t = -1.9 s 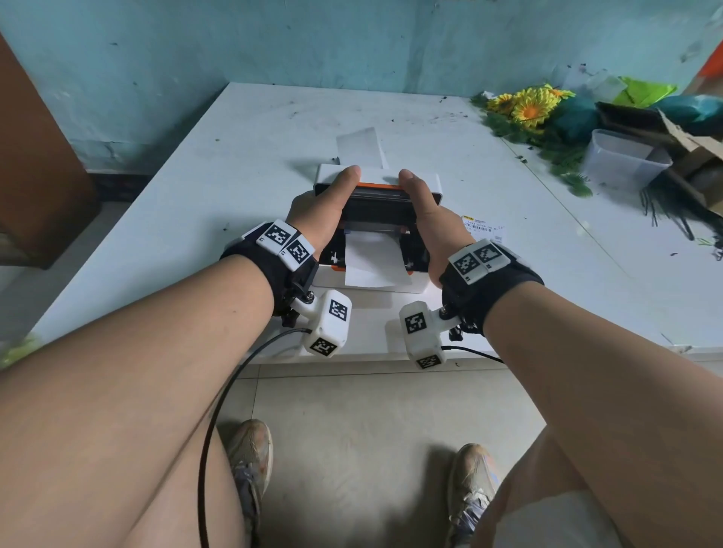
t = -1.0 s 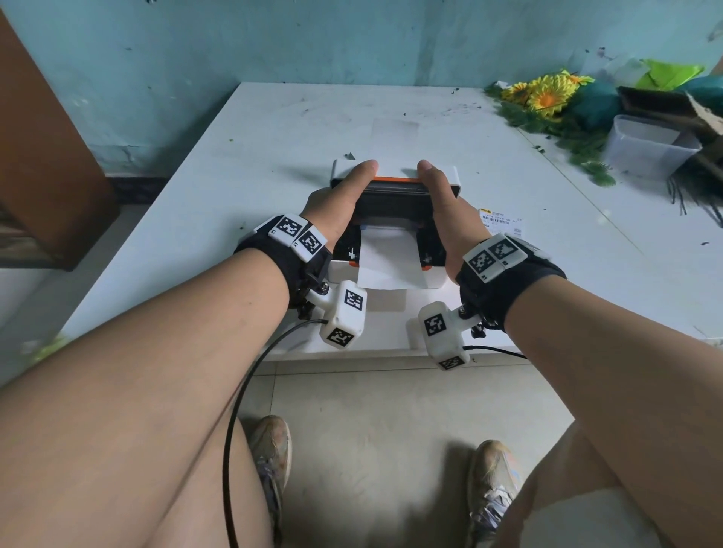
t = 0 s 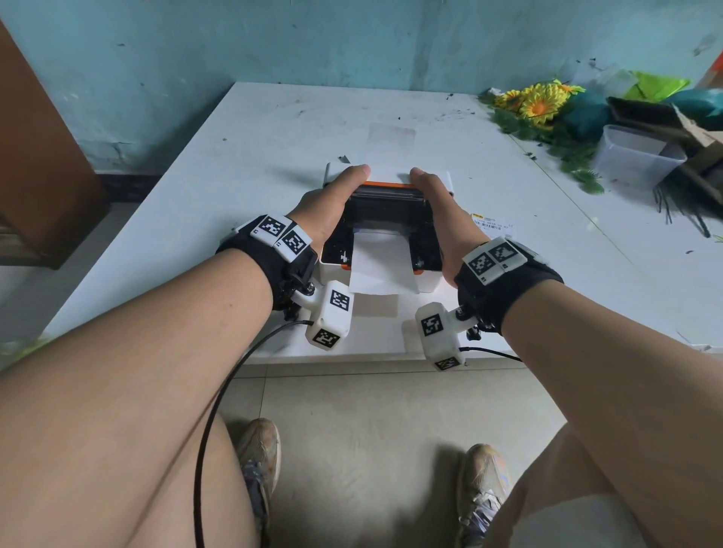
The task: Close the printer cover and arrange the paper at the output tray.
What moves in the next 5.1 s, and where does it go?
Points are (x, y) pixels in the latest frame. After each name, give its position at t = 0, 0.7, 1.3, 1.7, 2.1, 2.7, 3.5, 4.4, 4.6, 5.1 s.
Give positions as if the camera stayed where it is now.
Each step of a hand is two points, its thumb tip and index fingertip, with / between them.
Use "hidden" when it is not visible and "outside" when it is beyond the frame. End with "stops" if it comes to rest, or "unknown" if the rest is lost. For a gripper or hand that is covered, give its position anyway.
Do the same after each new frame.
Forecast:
white and orange label printer: (384, 226) (383, 231) (384, 236) (384, 242) (384, 242) (386, 219) (383, 212) (381, 204) (377, 207) (377, 210)
white label paper strip: (382, 264) (382, 266) (387, 268) (387, 274) (387, 276) (384, 241) (383, 231) (374, 235) (364, 237) (370, 237)
left hand: (374, 164)/(361, 200) (367, 182)/(368, 199) (367, 202)/(364, 200) (358, 230)/(350, 202) (359, 249)/(354, 207) (363, 195)/(354, 181) (355, 180)/(330, 208) (361, 233)/(353, 232) (350, 233)/(347, 229) (352, 231)/(350, 228)
right hand: (410, 171)/(399, 206) (417, 188)/(407, 198) (413, 213)/(402, 216) (418, 247)/(418, 203) (417, 267)/(416, 205) (424, 191)/(418, 208) (418, 184)/(415, 210) (408, 223)/(442, 172) (399, 227)/(428, 175) (410, 182)/(417, 198)

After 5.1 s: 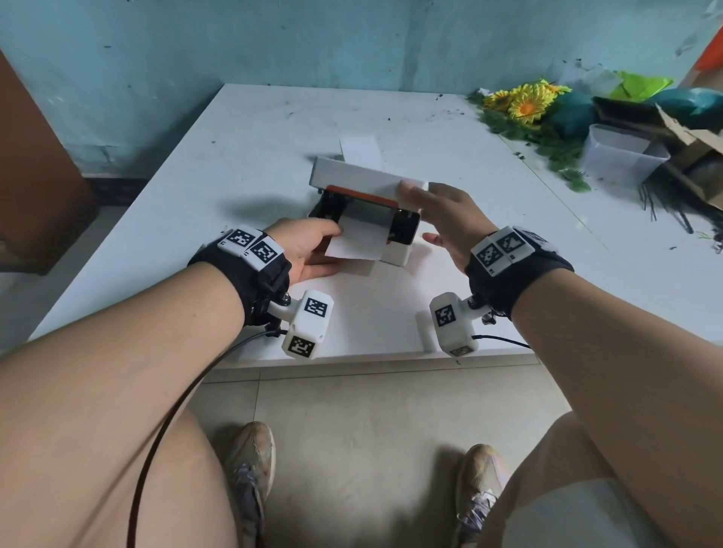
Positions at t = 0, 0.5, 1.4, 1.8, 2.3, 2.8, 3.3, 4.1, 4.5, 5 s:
left hand: (342, 232)/(341, 230) (348, 238)/(344, 235) (337, 245)/(339, 243) stops
right hand: (398, 183)/(406, 199) (421, 158)/(415, 200) (424, 162)/(422, 200) (421, 162)/(415, 201) (418, 161)/(408, 203) (414, 169)/(406, 202) (410, 187)/(407, 205) (407, 193)/(403, 206) (393, 224)/(399, 204) (389, 223)/(386, 203)

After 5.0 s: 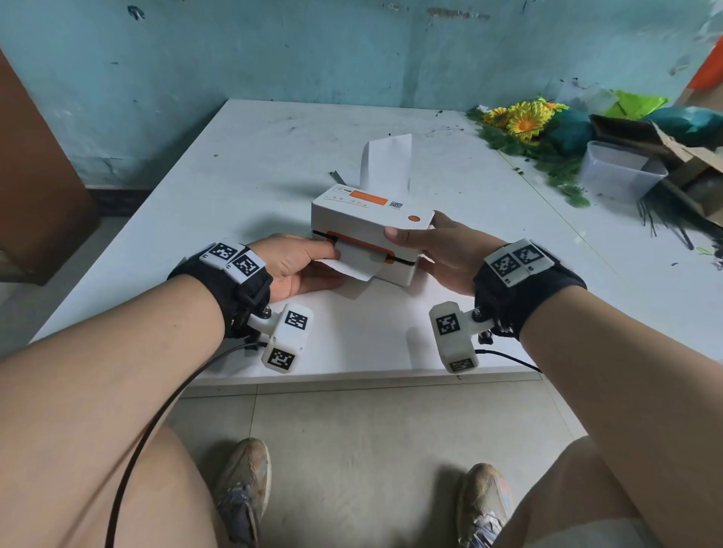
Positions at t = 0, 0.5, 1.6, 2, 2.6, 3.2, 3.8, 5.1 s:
white and orange label printer: (369, 233) (368, 229) (371, 226) (372, 226) (377, 220) (391, 227) (389, 217) (391, 223)
white label paper strip: (354, 263) (357, 261) (369, 261) (368, 261) (386, 257) (408, 265) (406, 251) (403, 260)
left hand: (341, 261)/(343, 255) (341, 257)/(344, 249) (353, 261)/(347, 256) (328, 197)/(320, 240) (337, 190)/(327, 209) (355, 206)/(347, 218) (353, 206)/(359, 204) (347, 192)/(351, 221)
right hand: (390, 237)/(387, 218) (388, 222)/(395, 210) (406, 217)/(408, 213) (408, 217)/(423, 219) (424, 199)/(416, 210) (425, 207)/(427, 221) (425, 187)/(445, 206) (433, 200)/(430, 231)

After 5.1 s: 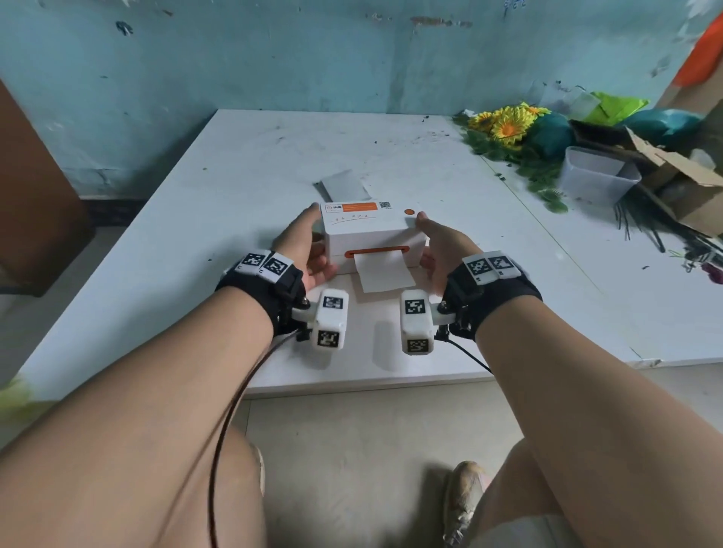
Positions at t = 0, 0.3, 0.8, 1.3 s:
white label paper strip: (383, 271) (380, 272) (369, 276) (368, 277)
left hand: (327, 208)/(332, 234) (349, 216)/(340, 232) (340, 222)/(327, 221) (334, 222)/(322, 229)
right hand: (410, 213)/(409, 242) (407, 209)/(406, 234) (409, 223)/(402, 233) (412, 246)/(425, 225)

